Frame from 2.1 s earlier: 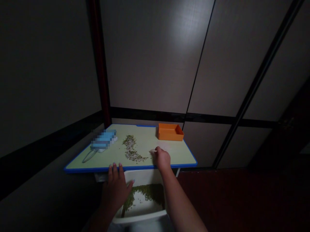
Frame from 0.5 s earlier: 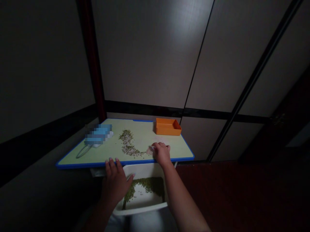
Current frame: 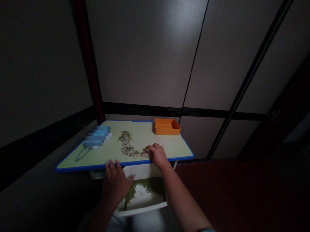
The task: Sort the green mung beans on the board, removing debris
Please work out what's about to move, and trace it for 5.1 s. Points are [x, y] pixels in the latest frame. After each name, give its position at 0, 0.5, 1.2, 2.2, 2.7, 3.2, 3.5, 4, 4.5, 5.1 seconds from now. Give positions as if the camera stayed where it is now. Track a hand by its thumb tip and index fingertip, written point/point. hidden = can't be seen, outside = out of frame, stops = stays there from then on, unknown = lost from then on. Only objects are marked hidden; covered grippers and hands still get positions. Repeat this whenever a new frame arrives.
small translucent plastic scraper: [146, 152] [143, 155] [143, 156] [150, 147] [146, 154] [143, 157] [144, 157] [148, 154] stops
right hand: [149, 152]/[146, 149] [144, 155]/[143, 151] [145, 155]/[144, 153] [154, 146]/[155, 150] [147, 155]/[149, 157] [143, 161]/[142, 161] [146, 160]/[143, 160] [150, 157]/[148, 156] stops

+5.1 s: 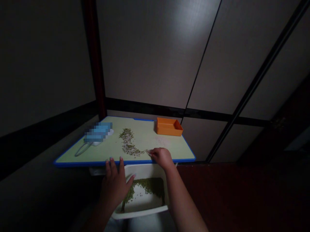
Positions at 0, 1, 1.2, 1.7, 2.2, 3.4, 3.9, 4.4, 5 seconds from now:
small translucent plastic scraper: [149, 152] [154, 145] [154, 143] [152, 145] [147, 149] [151, 148] [150, 148] [151, 150] [150, 151]
right hand: [151, 155]/[150, 155] [154, 145]/[155, 148] [157, 144]/[156, 145] [151, 145]/[153, 147] [148, 149]/[147, 149] [154, 148]/[152, 148] [153, 148]/[151, 147] [154, 149]/[151, 149] [152, 150]/[150, 149]

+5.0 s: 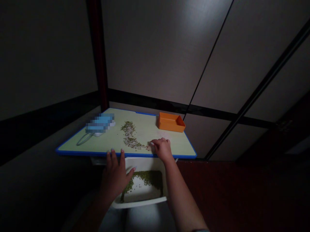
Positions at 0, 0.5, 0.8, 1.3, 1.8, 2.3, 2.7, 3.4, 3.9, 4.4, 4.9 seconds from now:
small translucent plastic scraper: [151, 146] [149, 146] [147, 149] [147, 149] [145, 149] [154, 143] [152, 144] [151, 146] [150, 146] [149, 148] [147, 149]
right hand: [153, 144]/[151, 144] [152, 144]/[149, 144] [149, 145]/[146, 145] [149, 146]/[146, 145] [148, 147]/[145, 145] [159, 141]/[158, 141] [156, 141]/[156, 142] [155, 144]/[154, 144] [153, 143]/[152, 144] [153, 145]/[152, 145] [150, 146]/[148, 147]

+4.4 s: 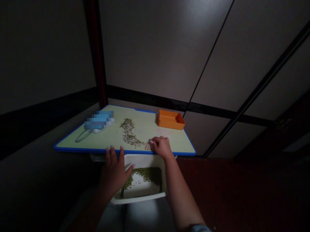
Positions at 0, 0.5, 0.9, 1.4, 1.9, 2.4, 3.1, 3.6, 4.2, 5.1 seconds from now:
small translucent plastic scraper: [149, 145] [146, 146] [146, 146] [138, 143] [137, 144] [136, 145] [137, 146] [152, 141] [153, 142] [149, 145]
right hand: [152, 142]/[151, 142] [149, 143]/[148, 144] [149, 143]/[147, 144] [140, 141]/[142, 142] [138, 142]/[140, 142] [137, 143]/[139, 143] [139, 143]/[139, 143] [156, 139]/[156, 140] [156, 139]/[157, 140] [153, 141]/[152, 143]

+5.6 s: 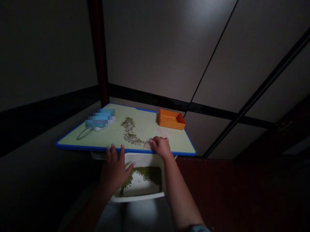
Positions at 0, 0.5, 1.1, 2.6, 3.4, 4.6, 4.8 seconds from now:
small translucent plastic scraper: [148, 144] [151, 141] [153, 140] [157, 134] [146, 142] [154, 138] [153, 139]
right hand: [151, 141]/[152, 142] [155, 138]/[156, 140] [158, 137]/[157, 138] [161, 134]/[160, 136] [147, 141]/[145, 142] [157, 138]/[155, 137] [156, 139]/[154, 138]

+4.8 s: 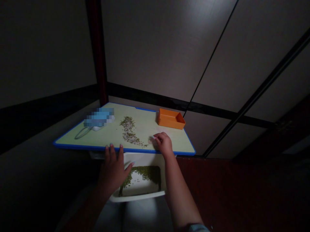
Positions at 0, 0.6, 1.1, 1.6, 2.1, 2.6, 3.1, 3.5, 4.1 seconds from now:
small translucent plastic scraper: [152, 139] [151, 139] [149, 141] [148, 141] [147, 141] [146, 142] [147, 141] [146, 142] [145, 142]
right hand: [155, 138]/[153, 137] [154, 138]/[152, 138] [153, 139]/[150, 139] [151, 140]/[149, 140] [151, 140]/[149, 140] [149, 140]/[148, 141] [151, 140]/[150, 139] [150, 140]/[148, 140] [148, 140]/[147, 140]

